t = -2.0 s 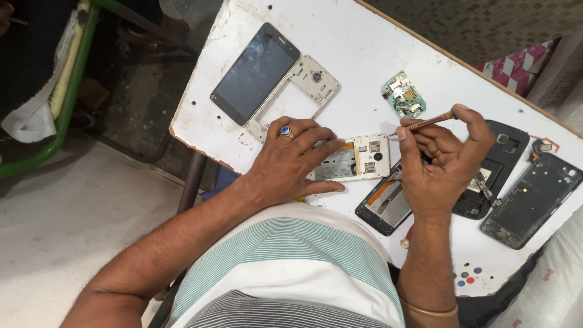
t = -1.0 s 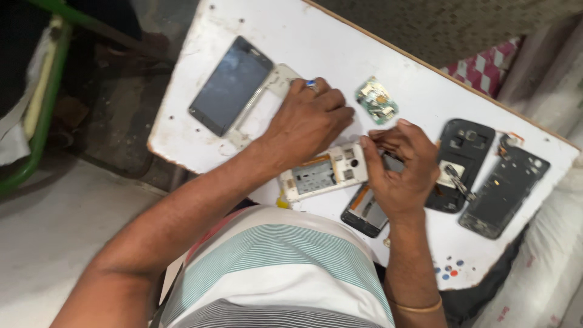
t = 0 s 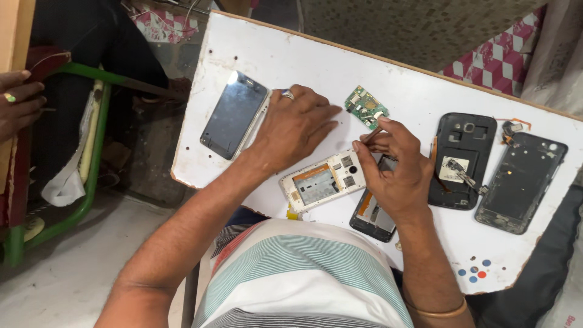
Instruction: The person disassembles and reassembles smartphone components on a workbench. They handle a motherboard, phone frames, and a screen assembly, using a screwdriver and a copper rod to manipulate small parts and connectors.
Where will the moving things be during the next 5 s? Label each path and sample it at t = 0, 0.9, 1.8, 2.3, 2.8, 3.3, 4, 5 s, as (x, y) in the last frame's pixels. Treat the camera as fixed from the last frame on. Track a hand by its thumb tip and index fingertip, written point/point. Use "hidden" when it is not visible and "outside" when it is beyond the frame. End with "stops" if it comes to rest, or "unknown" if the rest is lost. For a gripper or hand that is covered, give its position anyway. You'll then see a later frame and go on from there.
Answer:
thin copper-coloured screwdriver: (373, 134) hidden (388, 150) (370, 149) (362, 140) (358, 142) (402, 137) (371, 137)
opened white phone body: (322, 181) (322, 181) (339, 188) (322, 185) (315, 181) (315, 181) (329, 191) (319, 177)
left hand: (334, 126)/(336, 112) (521, 154)/(522, 148) (336, 220)/(337, 177) (325, 213)/(321, 173) (319, 208)/(315, 169) (320, 207)/(315, 168) (326, 221)/(321, 181) (322, 202)/(316, 165)
right hand: (358, 143)/(385, 117) (355, 149)/(373, 125) (372, 154)/(403, 135) (360, 155)/(384, 139) (355, 149)/(376, 126) (352, 152)/(371, 132) (386, 142)/(400, 128) (363, 144)/(388, 124)

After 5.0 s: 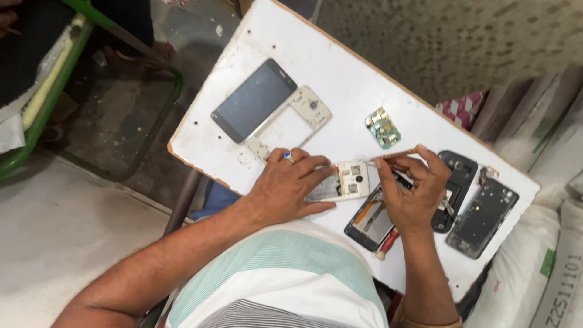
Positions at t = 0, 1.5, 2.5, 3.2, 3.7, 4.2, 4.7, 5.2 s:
right hand: (381, 161)/(418, 148) (384, 156)/(420, 146) (374, 158)/(405, 149) (377, 156)/(413, 149) (377, 159)/(408, 149) (374, 154)/(412, 142) stops

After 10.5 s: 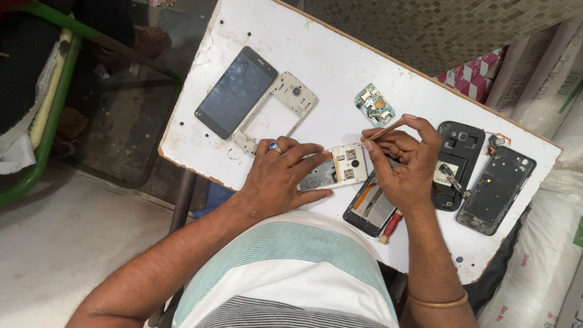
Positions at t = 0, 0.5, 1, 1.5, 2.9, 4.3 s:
thin copper-coloured screwdriver: (383, 132) (383, 133) (382, 134) (379, 137) (403, 146) (444, 233)
left hand: (327, 199)/(324, 158) (327, 200)/(324, 160) (328, 200)/(324, 160) (328, 201)/(325, 159) (342, 201)/(335, 158) (378, 104)/(373, 84)
right hand: (371, 144)/(404, 117) (371, 143)/(402, 119) (371, 144)/(402, 121) (365, 146)/(398, 125) (384, 154)/(436, 130) (421, 230)/(475, 228)

